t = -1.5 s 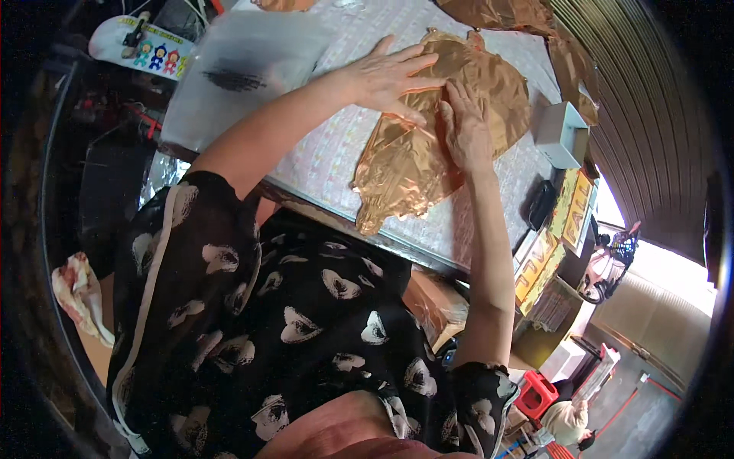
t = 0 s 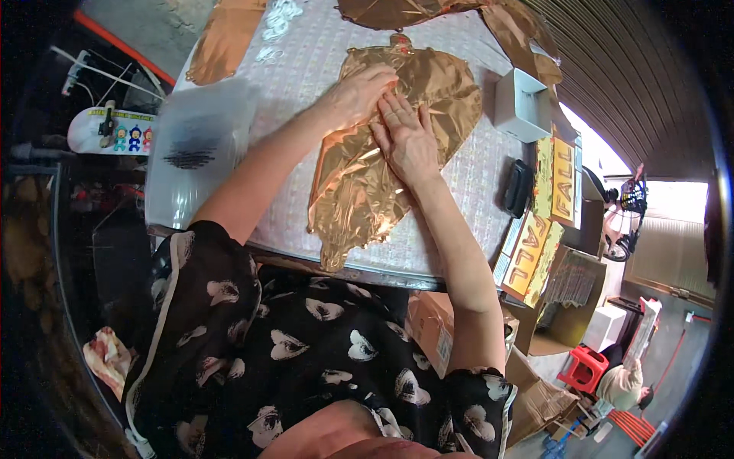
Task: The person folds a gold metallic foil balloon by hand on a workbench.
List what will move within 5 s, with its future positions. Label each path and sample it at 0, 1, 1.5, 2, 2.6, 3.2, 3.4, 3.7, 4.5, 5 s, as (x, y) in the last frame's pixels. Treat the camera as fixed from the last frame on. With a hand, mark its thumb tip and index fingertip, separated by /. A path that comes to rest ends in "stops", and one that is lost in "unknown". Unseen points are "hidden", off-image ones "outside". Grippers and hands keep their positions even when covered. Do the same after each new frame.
left hand: (382, 91)/(394, 77) (395, 102)/(405, 90) (396, 103)/(403, 89) (401, 103)/(410, 91) (401, 104)/(412, 91) (402, 106)/(396, 83) (401, 105)/(391, 81) (392, 91)/(385, 77) (388, 109)/(404, 92) (393, 111)/(402, 98)
right hand: (375, 125)/(382, 98) (447, 57)/(466, 58) (409, 40)/(404, 32) (428, 113)/(421, 86) (425, 114)/(416, 87) (421, 113)/(414, 87) (417, 111)/(414, 86) (417, 110)/(413, 87) (420, 98)/(413, 81) (427, 59)/(420, 47)

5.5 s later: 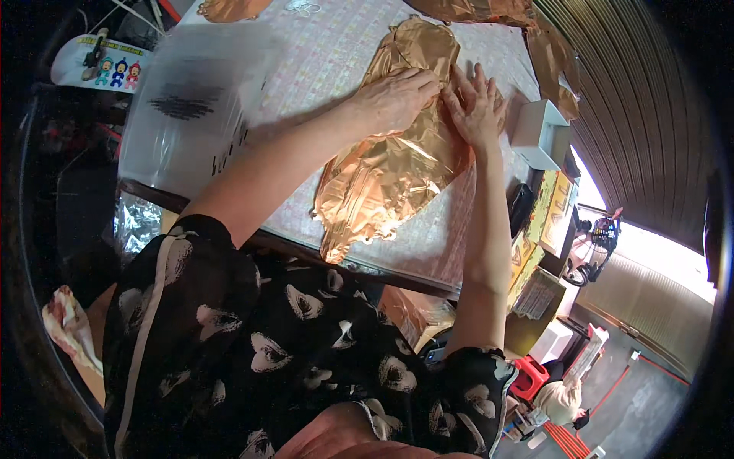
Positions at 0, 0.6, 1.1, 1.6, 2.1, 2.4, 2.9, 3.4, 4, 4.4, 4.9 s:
gold foil balloon: (401, 140) (400, 137) (397, 137) (399, 140) (406, 142) (404, 141) (402, 142) (395, 147) (392, 144) (389, 140) (382, 134)
left hand: (417, 103)/(434, 89) (420, 98)/(435, 87) (419, 96)/(433, 86) (418, 95)/(430, 85) (419, 95)/(438, 84) (420, 96)/(443, 87) (406, 99)/(442, 85) (424, 99)/(443, 81) (419, 103)/(442, 94) (403, 99)/(429, 84) (394, 108)/(427, 76)
right hand: (443, 94)/(456, 66) (445, 106)/(462, 80) (463, 111)/(471, 88) (468, 116)/(479, 95) (485, 141)/(499, 145) (481, 140)/(492, 150) (484, 137)/(492, 143) (490, 107)/(489, 106) (509, 116)/(514, 94) (436, 125)/(455, 102) (422, 116)/(442, 90)

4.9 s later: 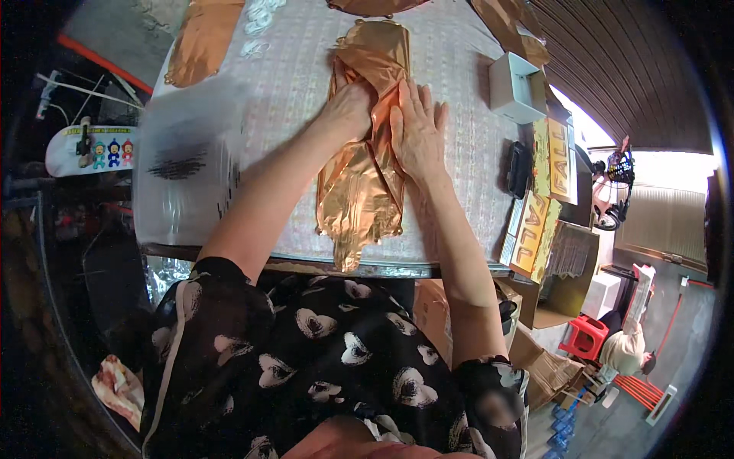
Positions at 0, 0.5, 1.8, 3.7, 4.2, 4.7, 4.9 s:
left hand: (370, 113)/(389, 73) (377, 104)/(396, 70) (412, 75)/(409, 64) (422, 82)/(416, 65) (417, 80)/(408, 56) stops
right hand: (395, 111)/(406, 81) (386, 112)/(398, 84) (391, 115)/(400, 85) (373, 129)/(404, 96) (355, 132)/(383, 98) (355, 136)/(366, 100) (352, 139)/(361, 103)

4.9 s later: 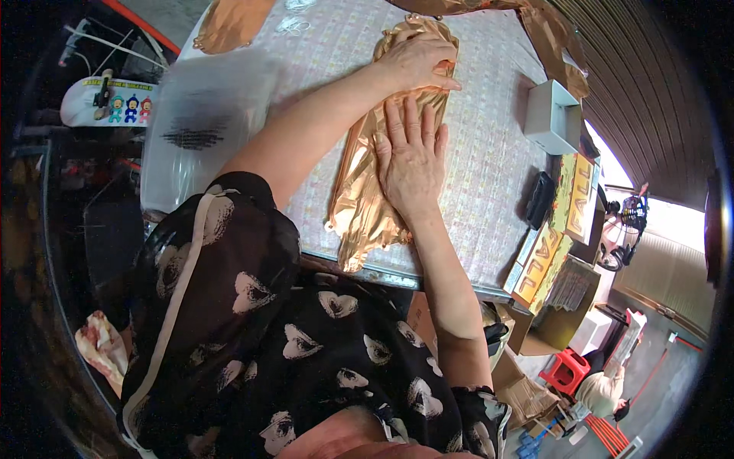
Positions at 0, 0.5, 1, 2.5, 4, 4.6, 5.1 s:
gold foil balloon: (390, 138) (401, 132) (398, 141) (384, 134) (411, 74) stops
left hand: (454, 89)/(452, 59) (457, 89)/(452, 63) (458, 89)/(455, 57) (371, 125)/(395, 105) (374, 93)/(364, 88) (368, 100)/(352, 100) (371, 105)/(354, 103)
right hand: (379, 136)/(395, 99) (346, 210)/(334, 168) (450, 143)/(429, 121) (446, 133)/(431, 116) (434, 117)/(438, 117) (431, 117)/(445, 110) (436, 104)/(453, 97)

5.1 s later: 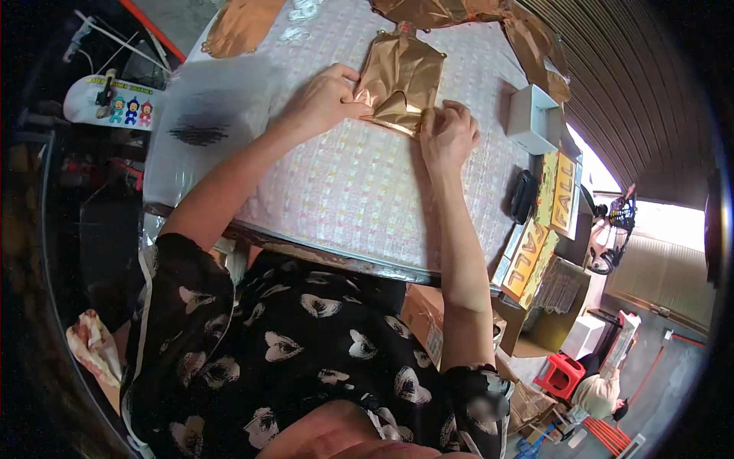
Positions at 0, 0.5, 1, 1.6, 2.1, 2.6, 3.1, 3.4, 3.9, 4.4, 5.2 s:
gold foil balloon: (401, 81) (399, 80) (406, 80) (399, 89) (415, 85) (416, 113) (407, 148) (401, 144) (420, 150) (424, 142) (418, 143)
left hand: (365, 112)/(349, 110) (365, 112)/(348, 108) (380, 118)/(391, 81) (375, 122)/(387, 83) (382, 123)/(393, 82) (332, 65)/(327, 35) (355, 81)/(364, 67) (369, 88)/(372, 76) (396, 82)/(400, 79) (402, 73)/(402, 73) (398, 71)/(406, 71)
right hand: (425, 112)/(441, 105) (401, 89)/(430, 72) (402, 90)/(435, 76) (440, 61)/(462, 49) (437, 59)/(444, 67) (459, 147)/(461, 138) (439, 144)/(457, 113) (414, 122)/(437, 97) (433, 124)/(453, 100) (430, 120)/(455, 100) (427, 120)/(451, 99)

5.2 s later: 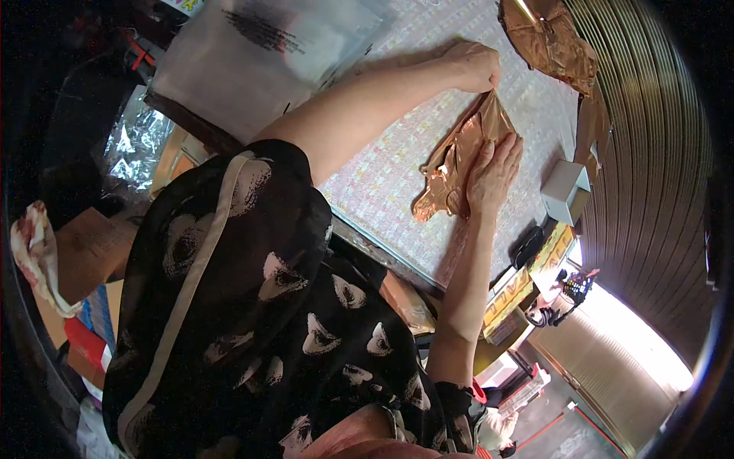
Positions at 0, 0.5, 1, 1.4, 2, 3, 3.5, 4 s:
gold foil balloon: (467, 155) (459, 145) (454, 148) (455, 147) (451, 147) (453, 146) stops
left hand: (485, 83)/(491, 87) (487, 69)/(493, 69) (474, 115)/(492, 100) (468, 120)/(490, 100) (475, 133)/(509, 105) (454, 135)/(492, 113) (454, 140)/(490, 114) (455, 142)/(492, 115)
right hand: (489, 142)/(515, 134) (484, 136)/(510, 127) (481, 133)/(508, 123) (481, 134)/(509, 124) (475, 132)/(505, 122) (507, 168)/(509, 143) (499, 160)/(506, 134) (503, 147)/(522, 140)

